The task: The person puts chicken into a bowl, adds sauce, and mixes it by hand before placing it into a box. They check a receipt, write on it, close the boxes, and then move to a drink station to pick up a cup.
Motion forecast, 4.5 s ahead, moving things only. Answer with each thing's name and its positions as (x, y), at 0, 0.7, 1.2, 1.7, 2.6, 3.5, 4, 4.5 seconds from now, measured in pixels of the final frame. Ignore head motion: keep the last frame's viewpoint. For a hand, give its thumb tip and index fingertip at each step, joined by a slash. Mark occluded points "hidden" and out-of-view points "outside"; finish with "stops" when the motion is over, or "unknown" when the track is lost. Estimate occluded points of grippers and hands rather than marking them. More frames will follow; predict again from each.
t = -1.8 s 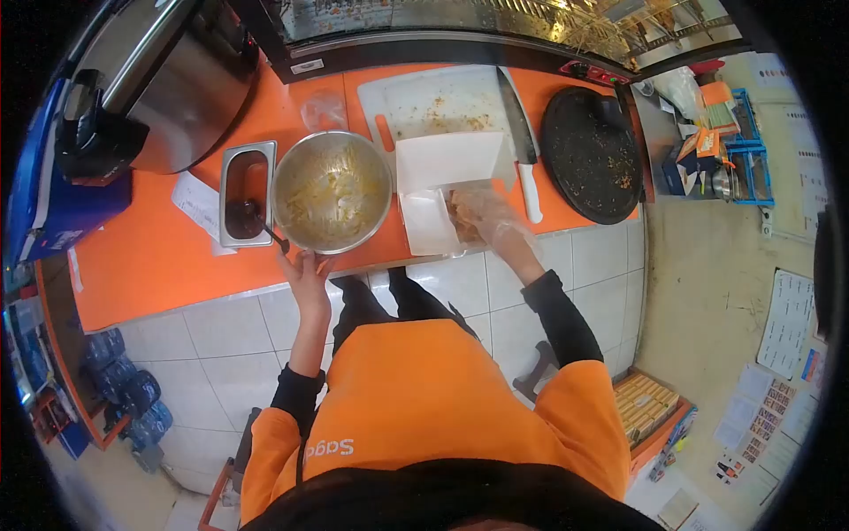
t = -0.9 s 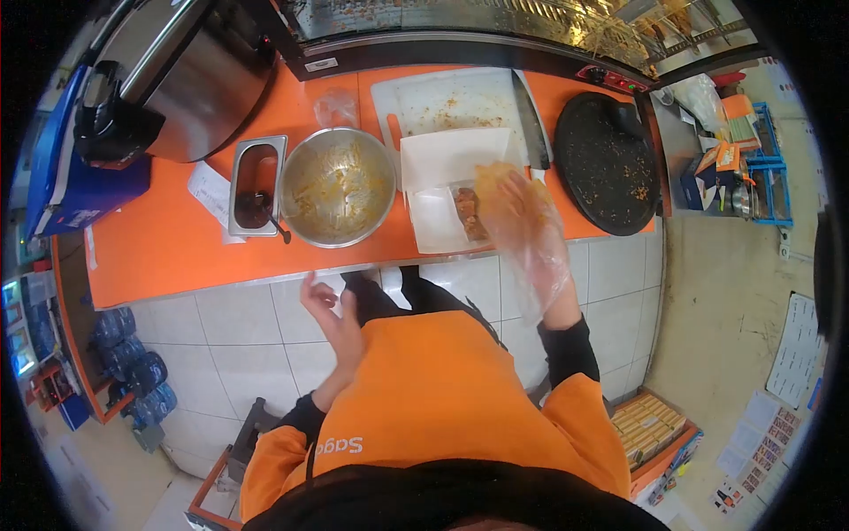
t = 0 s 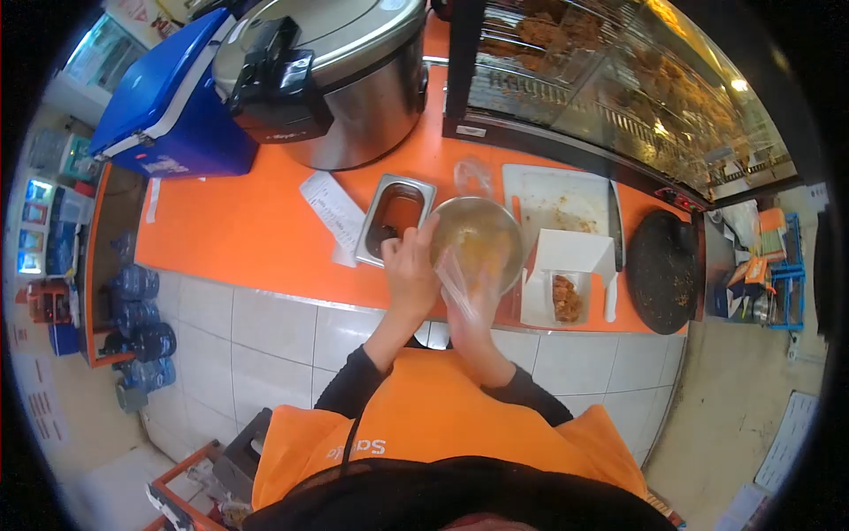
left hand: (435, 250)/(432, 216) (464, 267)/(467, 238) (487, 324)/(493, 320) (475, 315)/(480, 307) (560, 367)/(578, 351) (538, 463)/(546, 462) (529, 440)/(533, 438) (531, 424)/(538, 420)
right hand: (474, 270)/(484, 243) (563, 323)/(556, 292) (515, 199)/(518, 196) (486, 176)/(493, 173) (563, 378)/(566, 354) (569, 439)/(562, 420) (556, 386)/(525, 379) (574, 399)/(545, 379)

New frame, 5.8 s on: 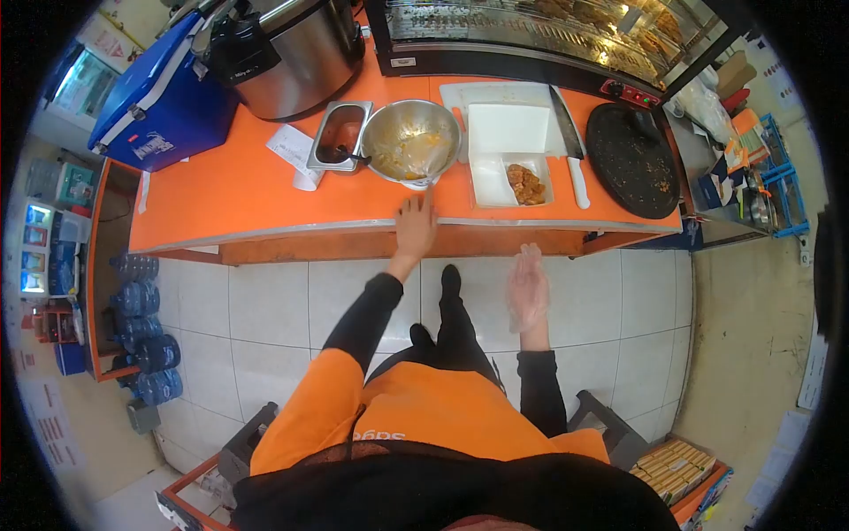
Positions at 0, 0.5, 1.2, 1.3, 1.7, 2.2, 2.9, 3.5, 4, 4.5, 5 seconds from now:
sliding glass warmer door: (464, 23) (464, 23) (464, 23) (464, 23) (464, 23) outside outside stops
left hand: (433, 210)/(429, 189) (424, 209)/(425, 182) (390, 164)/(393, 166) (390, 161)/(391, 165) (436, 83)/(435, 84) outside outside outside outside outside outside
right hand: (540, 261)/(534, 247) (538, 307)/(524, 291) (594, 100)/(573, 89) (589, 83)/(569, 75) (568, 23)/(556, 18) (626, 4)/(619, 2) outside outside outside outside outside

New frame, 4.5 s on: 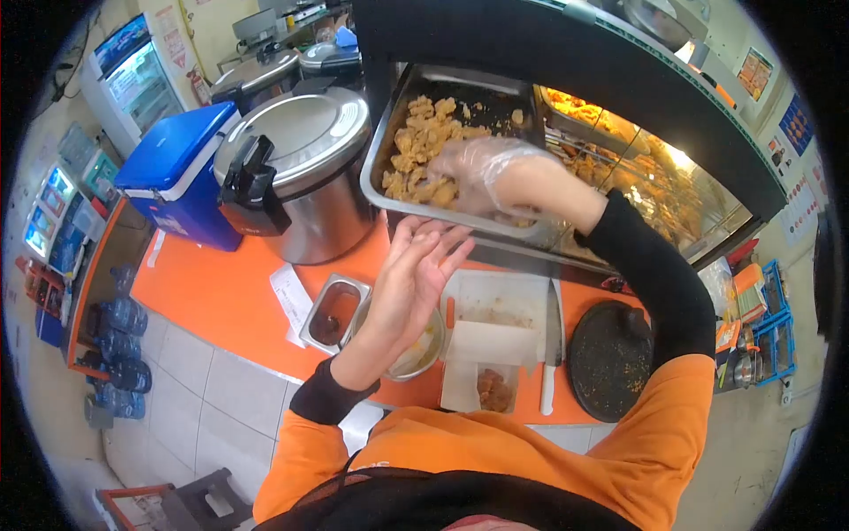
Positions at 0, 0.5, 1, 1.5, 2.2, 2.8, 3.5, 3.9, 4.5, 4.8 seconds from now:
rectangular steel sauce pan: (334, 313) (334, 313) (334, 313) (334, 313) (334, 319) (331, 319) (331, 319) (326, 297) (327, 286) (327, 286)
steel tray of fried chicken bites: (458, 153) (455, 172) (504, 175) hidden hidden hidden hidden (482, 95) stops
handful of fried chicken bites: (448, 183) (499, 130) (577, 173) (585, 177) (586, 251) (574, 259) (564, 269) (511, 276) (383, 315) (388, 326)
left hand: (434, 235)/(437, 215) (428, 205)/(449, 197) (440, 183)/(450, 177) (459, 152)/(450, 135) (315, 346)/(324, 338) (408, 399)/(402, 380) (306, 350)/(306, 341) (307, 322)/(305, 309) (290, 388)/(298, 386) (289, 401)/(290, 395)
right hand: (465, 204)/(437, 174) (517, 99)/(492, 102) (586, 142)/(567, 125) (604, 236)/(598, 199) (603, 293)/(579, 252) (590, 302)/(562, 262) (580, 305)/(553, 269) (515, 305)/(490, 271) (378, 320)/(376, 317) (374, 313)/(370, 313)

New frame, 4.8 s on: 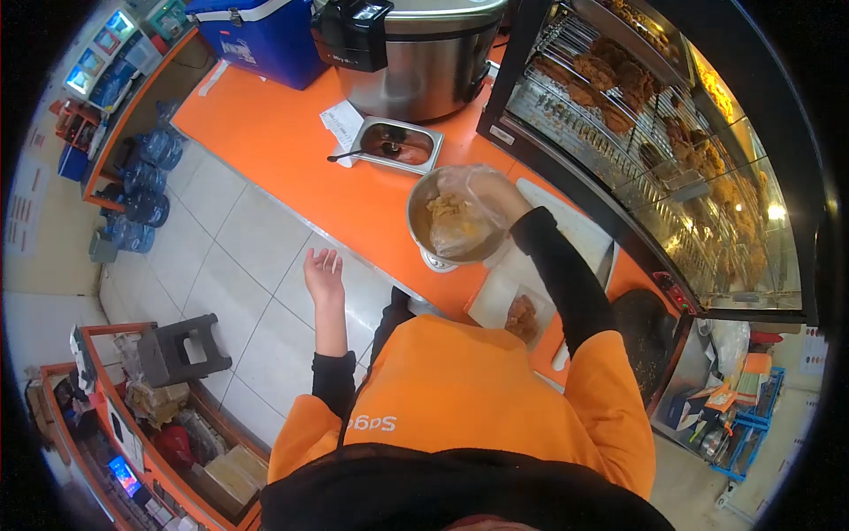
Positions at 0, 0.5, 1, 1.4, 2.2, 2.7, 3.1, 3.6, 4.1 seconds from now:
left hand: (311, 253)/(313, 248) (317, 243)/(303, 232) (348, 178)/(330, 161) (617, 56)/(611, 44) (428, 286)/(444, 267) (423, 286)/(443, 269) (563, 136)/(580, 129) (630, 94)/(627, 80) (382, 172)/(378, 152)
right hand: (449, 184)/(443, 184) (542, 138)/(529, 133) (683, 175)/(680, 156) (675, 98)/(675, 84) (650, 138)/(659, 119) (683, 202)/(690, 186) (699, 228)/(700, 217) (692, 92)/(694, 90) (704, 88)/(712, 88)

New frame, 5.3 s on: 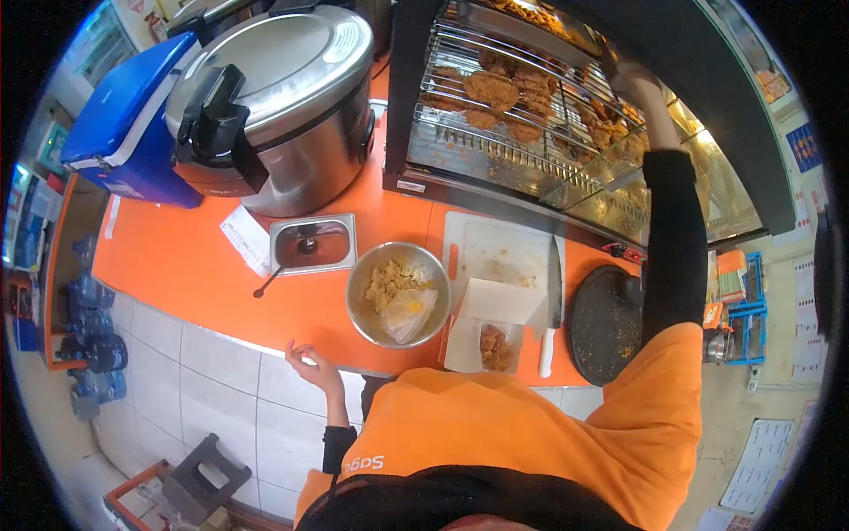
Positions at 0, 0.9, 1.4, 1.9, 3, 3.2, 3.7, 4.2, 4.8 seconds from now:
handful of golden fried strips: hidden (512, 137) (379, 272) (392, 275) stops
left hand: (309, 351)/(293, 341) (321, 346)/(304, 338) (374, 363)/(365, 350) (337, 362)/(319, 358) (275, 350)/(265, 351) stops
right hand: (610, 59)/(615, 47) (500, 164)/(486, 141) (393, 293)/(375, 276) (517, 176)/(486, 155) (633, 64)/(634, 53) (626, 67)/(629, 56) (424, 262)/(416, 255) (370, 293)/(360, 283) (402, 271)/(383, 247)

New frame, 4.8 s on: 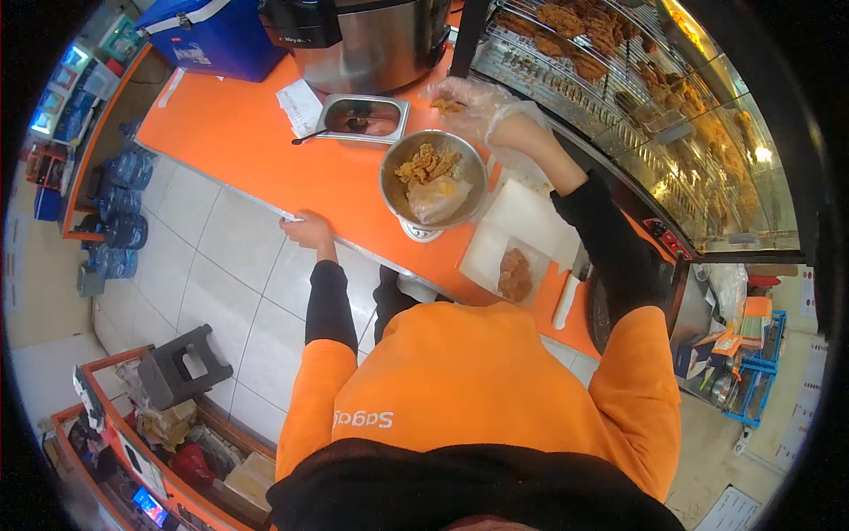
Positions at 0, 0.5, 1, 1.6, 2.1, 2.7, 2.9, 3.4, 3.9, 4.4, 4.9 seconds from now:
small black ladle: (325, 131) (325, 131) (325, 131) (325, 131) (325, 131) (325, 131) (325, 131) (345, 117) (350, 143) (369, 146) (414, 172)
left hand: (296, 213)/(283, 221) (295, 213)/(283, 220) (294, 213)/(283, 216) (294, 213)/(283, 217) (294, 212)/(278, 217) (306, 173)/(292, 137) (281, 131)/(280, 121) (319, 124)/(329, 112) (315, 132)/(322, 115) (310, 139)/(314, 124) (310, 138)/(315, 125)
right hand: (444, 121)/(432, 97) (573, 35)/(561, 13) (673, 15)/(670, 7) (678, 23)/(676, 16) (651, 47)/(637, 31) (366, 58)/(408, 47) (315, 124)/(314, 105) (337, 120)/(342, 120) (367, 151)/(363, 146) (376, 168)/(382, 169) (404, 198)/(408, 198)

